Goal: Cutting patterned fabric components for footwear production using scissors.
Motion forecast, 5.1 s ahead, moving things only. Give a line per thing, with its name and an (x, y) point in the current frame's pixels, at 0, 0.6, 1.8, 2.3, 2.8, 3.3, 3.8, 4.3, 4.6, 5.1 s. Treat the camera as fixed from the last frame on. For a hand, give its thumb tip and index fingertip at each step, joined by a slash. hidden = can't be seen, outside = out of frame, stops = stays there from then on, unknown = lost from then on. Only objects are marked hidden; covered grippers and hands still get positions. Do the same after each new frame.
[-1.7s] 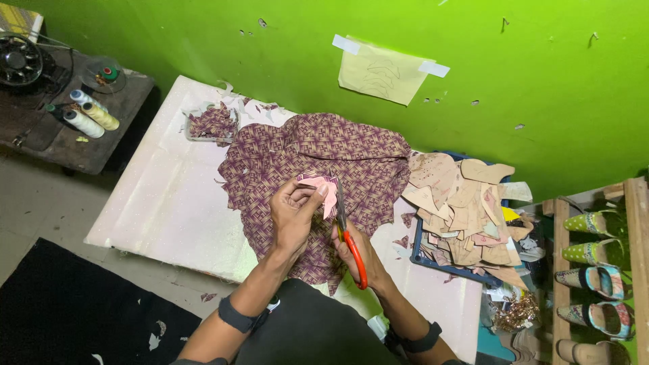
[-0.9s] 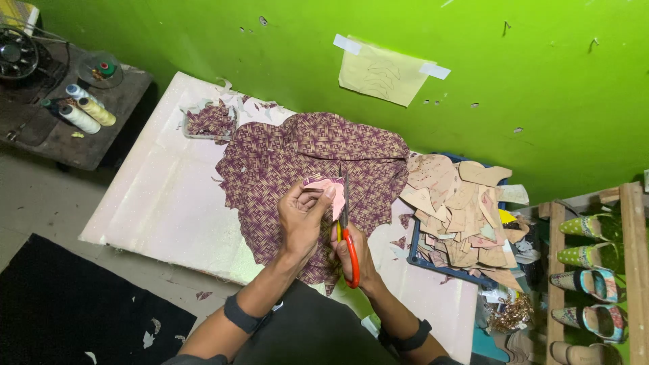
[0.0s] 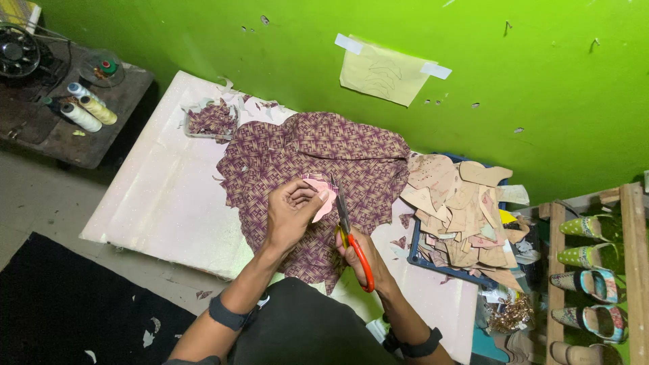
scissors with red and yellow handles: (347, 229) (343, 230) (347, 236) (347, 236) (347, 239) (347, 237) (348, 231) (369, 215) (373, 213) (354, 228)
small pink pattern template: (326, 196) (323, 197) (321, 200) (320, 202) (324, 208) (327, 210) (330, 208) (333, 233) (334, 230) (322, 204)
small purple patterned fabric cutout: (318, 178) (315, 180) hidden hidden hidden hidden (328, 189) (336, 219) (339, 217) (323, 191)
left hand: (325, 196)/(320, 193) (325, 198)/(322, 193) (322, 199)/(318, 198) (322, 204)/(320, 175) (327, 207)/(314, 166) (329, 210)/(324, 198) (330, 210)/(326, 196) (332, 239)/(330, 228) (338, 232)/(335, 227) (322, 199)/(322, 194)
right hand: (351, 251)/(341, 247) (347, 255)/(341, 250) (353, 258)/(351, 257) (351, 263)/(352, 252) (349, 262)/(346, 250) (349, 263)/(343, 248) (344, 253)/(345, 252) (342, 228)/(357, 221) (344, 224)/(357, 220) (346, 244)/(350, 238)

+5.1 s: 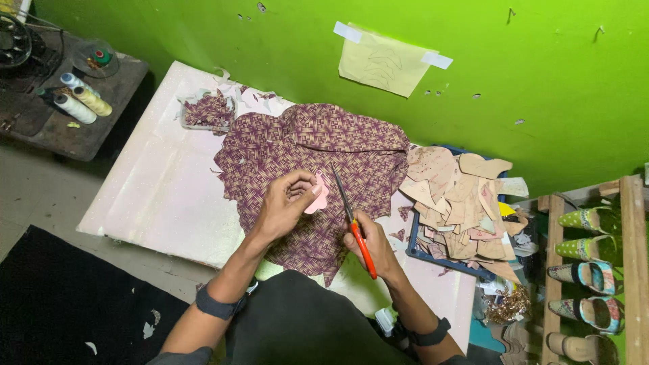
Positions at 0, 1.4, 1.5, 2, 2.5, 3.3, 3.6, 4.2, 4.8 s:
scissors with red and yellow handles: (352, 220) (347, 228) (346, 227) (346, 226) (346, 228) (345, 241) (343, 265) (342, 293) (364, 257)
small pink pattern template: (319, 196) (325, 203) (325, 203) (327, 206) (325, 204) (310, 223) (289, 233) (287, 251) (316, 239)
left hand: (319, 190)/(319, 186) (325, 196)/(325, 195) (325, 198)/(325, 196) (327, 200)/(327, 197) (324, 198)/(324, 194) (310, 219)/(312, 214) (287, 231)/(292, 222) (288, 248)/(290, 244) (318, 237)/(317, 231)
right hand: (344, 236)/(348, 229) (353, 249)/(345, 241) (351, 249)/(345, 241) (349, 250)/(345, 244) (349, 252)/(345, 246) (328, 249)/(337, 258) (332, 270)/(341, 277) (330, 304)/(347, 302) (356, 272)/(373, 266)

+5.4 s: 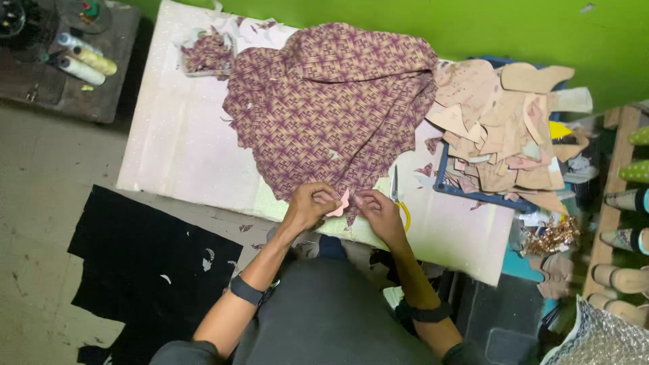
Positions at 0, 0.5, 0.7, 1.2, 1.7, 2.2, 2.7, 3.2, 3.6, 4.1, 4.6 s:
small pink pattern template: (342, 204) (219, 228) (166, 243) (150, 189) (136, 140) (161, 136) (184, 132) (205, 129) (302, 190) hidden hidden
small purple patterned fabric cutout: hidden (194, 242) (133, 256) (105, 234) (121, 154) (140, 81) (145, 47) hidden hidden hidden hidden
left hand: (339, 203)/(335, 199) (192, 230)/(195, 229) (126, 247)/(133, 244) (104, 231)/(102, 221) (111, 157)/(109, 142) (126, 83)/(127, 76) (118, 36)/(118, 32) (152, 116)/(160, 114) (231, 154)/(236, 149) (301, 194)/(300, 191) (313, 216)/(307, 213)
right hand: (358, 200)/(357, 195) (224, 216)/(228, 216) (163, 226)/(165, 227) (123, 218)/(129, 217) (129, 144)/(133, 145) (153, 78)/(158, 78) (172, 52)/(183, 57) (205, 121)/(213, 118) (304, 189)/(314, 183) (340, 200)/(351, 196) (330, 181)/(333, 173)

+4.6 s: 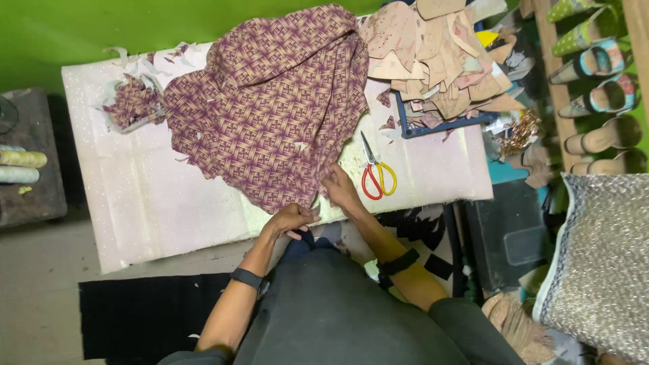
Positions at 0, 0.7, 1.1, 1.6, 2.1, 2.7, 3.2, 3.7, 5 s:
large purple patterned fabric: (276, 109) (250, 114) (258, 103) (263, 102) stops
left hand: (319, 218)/(312, 218) (150, 174)/(184, 132) (200, 145)/(205, 137) (226, 139)/(237, 136) (220, 144)/(238, 124) (186, 140)/(200, 126) (194, 151)/(252, 147) (238, 140)/(250, 142) (242, 144)/(246, 137)
right hand: (322, 180)/(322, 172) (272, 149)/(280, 146) (305, 125)/(311, 123) (309, 132)/(319, 131) (305, 143)/(316, 154) (268, 157)/(271, 117) (242, 127)/(242, 111) (262, 169)/(262, 129) (265, 139)/(269, 142)

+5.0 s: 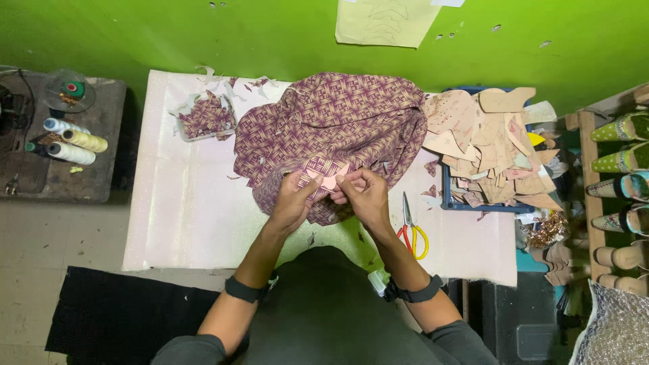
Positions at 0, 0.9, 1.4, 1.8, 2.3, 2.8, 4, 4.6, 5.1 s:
scissors with red and yellow handles: (409, 224) (409, 224) (409, 217) (410, 221) (404, 224) (378, 214) (349, 207) stops
small pink pattern template: (333, 181) (332, 184) (321, 178) (319, 178) (317, 183) (324, 177) (326, 180) stops
large purple patterned fabric: (331, 140) (331, 138) (338, 132) (345, 134) stops
left hand: (320, 177)/(323, 171) (329, 186)/(327, 179) (323, 181)/(320, 170) (323, 182)/(317, 176) (318, 186)/(314, 178) (324, 181)/(321, 168) (329, 183)/(324, 174) stops
right hand: (340, 177)/(341, 180) (341, 174)/(344, 177) (393, 207)/(398, 209) (411, 236)/(417, 233) (399, 246)/(415, 241) (399, 223)/(364, 236) (355, 223)/(336, 226) (357, 225)/(336, 231) (359, 223)/(337, 232)

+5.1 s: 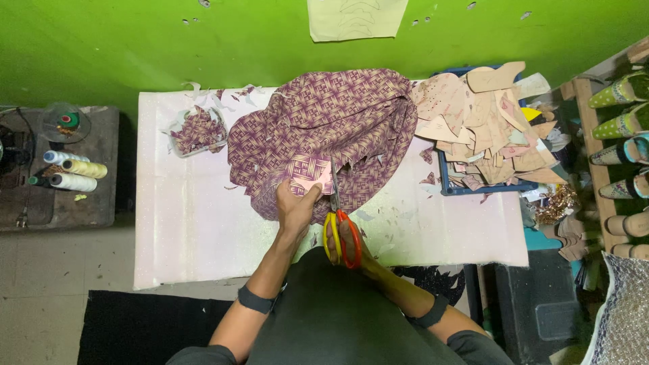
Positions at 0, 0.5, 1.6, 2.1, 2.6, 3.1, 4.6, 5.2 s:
scissors with red and yellow handles: (337, 208) (337, 208) (336, 205) (339, 205) (345, 209) (348, 205) (352, 199) (346, 201)
small pink pattern template: (315, 182) (314, 182) (315, 187) (306, 186) (304, 193) (303, 194) (306, 194) (313, 194)
left hand: (319, 185)/(314, 176) (318, 184)/(312, 175) (316, 188)/(311, 177) (307, 188)/(303, 175) (301, 199)/(298, 186) (299, 201)/(296, 188) (302, 203)/(305, 174) (310, 202)/(311, 176)
right hand: (348, 221)/(329, 232) (346, 215)/(334, 226) (353, 213)/(330, 230) (353, 214)/(341, 233) (367, 219)/(346, 232) (375, 210)/(366, 226) (382, 214)/(365, 209) (361, 219)/(359, 213)

